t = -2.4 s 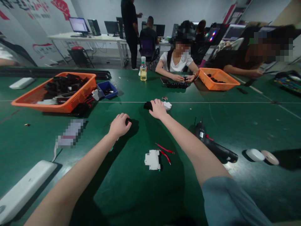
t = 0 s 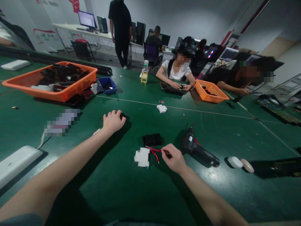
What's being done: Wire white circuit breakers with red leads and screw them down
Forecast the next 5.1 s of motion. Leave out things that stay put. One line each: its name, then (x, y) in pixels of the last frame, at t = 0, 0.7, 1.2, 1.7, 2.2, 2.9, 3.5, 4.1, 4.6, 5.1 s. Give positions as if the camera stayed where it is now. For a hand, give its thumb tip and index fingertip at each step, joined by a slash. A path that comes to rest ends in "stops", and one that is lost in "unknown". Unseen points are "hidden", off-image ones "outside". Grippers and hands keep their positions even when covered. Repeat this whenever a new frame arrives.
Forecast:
white circuit breaker with red leads attached: (97, 132) (97, 132) (97, 132) (97, 132) (97, 132) (97, 132) (97, 132) (97, 132) (97, 132) (104, 135)
left hand: (124, 117)/(122, 114) (125, 117)/(121, 115) (123, 117)/(126, 114) (125, 117)/(126, 116) (123, 118)/(126, 116) (130, 117)/(125, 118) (131, 119)/(124, 122) (127, 121)/(123, 122) (126, 121)/(123, 121) (112, 139)/(110, 136)
right hand: (163, 152)/(161, 151) (161, 153)/(158, 152) (162, 151)/(159, 151) (161, 153)/(159, 154) (161, 153)/(159, 154) (162, 154)/(159, 155) stops

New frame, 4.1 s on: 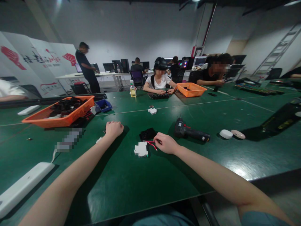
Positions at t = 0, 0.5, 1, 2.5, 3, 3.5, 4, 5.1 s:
white circuit breaker with red leads attached: (99, 140) (99, 140) (105, 140) (130, 125) (139, 115) stops
black plastic block: (115, 127) (115, 127) (115, 127) (133, 118) (140, 110) stops
left hand: (123, 125)/(120, 127) (122, 125)/(120, 126) (112, 139)/(110, 139) (134, 120)/(134, 115) (141, 110)/(141, 107) (107, 130)/(104, 127) (119, 123)/(113, 122) (125, 117)/(125, 115)

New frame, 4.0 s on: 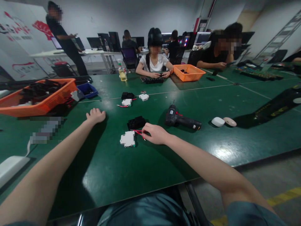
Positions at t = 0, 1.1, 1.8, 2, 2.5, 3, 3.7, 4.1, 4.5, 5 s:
black plastic block: (136, 123) (136, 123) (136, 123) (136, 123) (136, 123) (136, 123) (136, 123) (135, 124) (143, 120) (151, 118)
left hand: (105, 111)/(99, 110) (112, 104)/(111, 103) (122, 120)/(126, 121) (124, 133)/(126, 129) (125, 135)/(125, 136) (123, 136)/(127, 135) (125, 134)/(127, 134) (125, 135)/(129, 128) (129, 144)/(130, 126) (130, 149)/(130, 125)
right hand: (143, 135)/(144, 135) (143, 136)/(143, 135) (142, 142)/(145, 136) (146, 142)/(145, 137) (145, 137)/(144, 136) (145, 136)/(145, 135) (143, 133)/(144, 133) (140, 134)/(136, 125) (145, 129)/(145, 121) (151, 126)/(152, 119)

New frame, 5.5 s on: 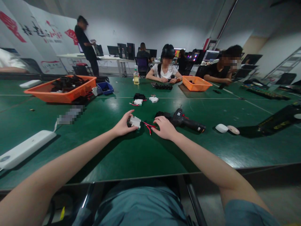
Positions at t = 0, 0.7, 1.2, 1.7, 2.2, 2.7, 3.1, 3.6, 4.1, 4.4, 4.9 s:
white circuit breaker with green switch: (135, 122) (141, 128) (142, 134) (142, 133) (143, 132) (142, 128) stops
left hand: (137, 128)/(135, 110) (141, 135)/(145, 120) (142, 141)/(146, 128) (142, 141)/(145, 128) (141, 140)/(147, 128) (137, 134)/(144, 123) stops

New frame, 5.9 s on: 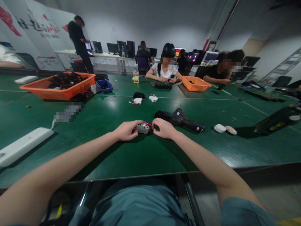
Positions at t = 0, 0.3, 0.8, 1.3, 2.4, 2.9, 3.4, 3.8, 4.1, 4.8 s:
left hand: (137, 132)/(143, 123) (137, 132)/(143, 123) (137, 132)/(143, 123) (137, 132)/(143, 123) (137, 131)/(143, 123) (138, 130)/(142, 122) (135, 121)/(138, 122) (135, 122)/(138, 126) (134, 119)/(138, 123) (135, 118)/(139, 122)
right hand: (155, 129)/(154, 128) (153, 130)/(154, 129) (155, 128)/(154, 128) (154, 129)/(154, 128) (152, 127)/(153, 127) (153, 127)/(154, 128) (152, 130)/(154, 132) (152, 133)/(155, 136) (153, 131)/(156, 134) (152, 129)/(152, 132)

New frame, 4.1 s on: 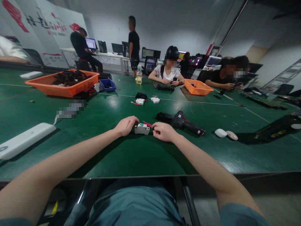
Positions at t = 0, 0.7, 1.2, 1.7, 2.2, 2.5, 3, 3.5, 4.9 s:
short red wire lead: (145, 123) (145, 123) (141, 123) (136, 122) (132, 120) (125, 120) (124, 121) (128, 122) (133, 121)
left hand: (136, 119)/(139, 124) (137, 119)/(141, 122) (138, 122)/(139, 120) (138, 122)/(137, 123) (131, 112)/(130, 115) (132, 112)/(129, 116) (133, 113)/(129, 117) (133, 114)/(132, 116) (134, 124)/(137, 116)

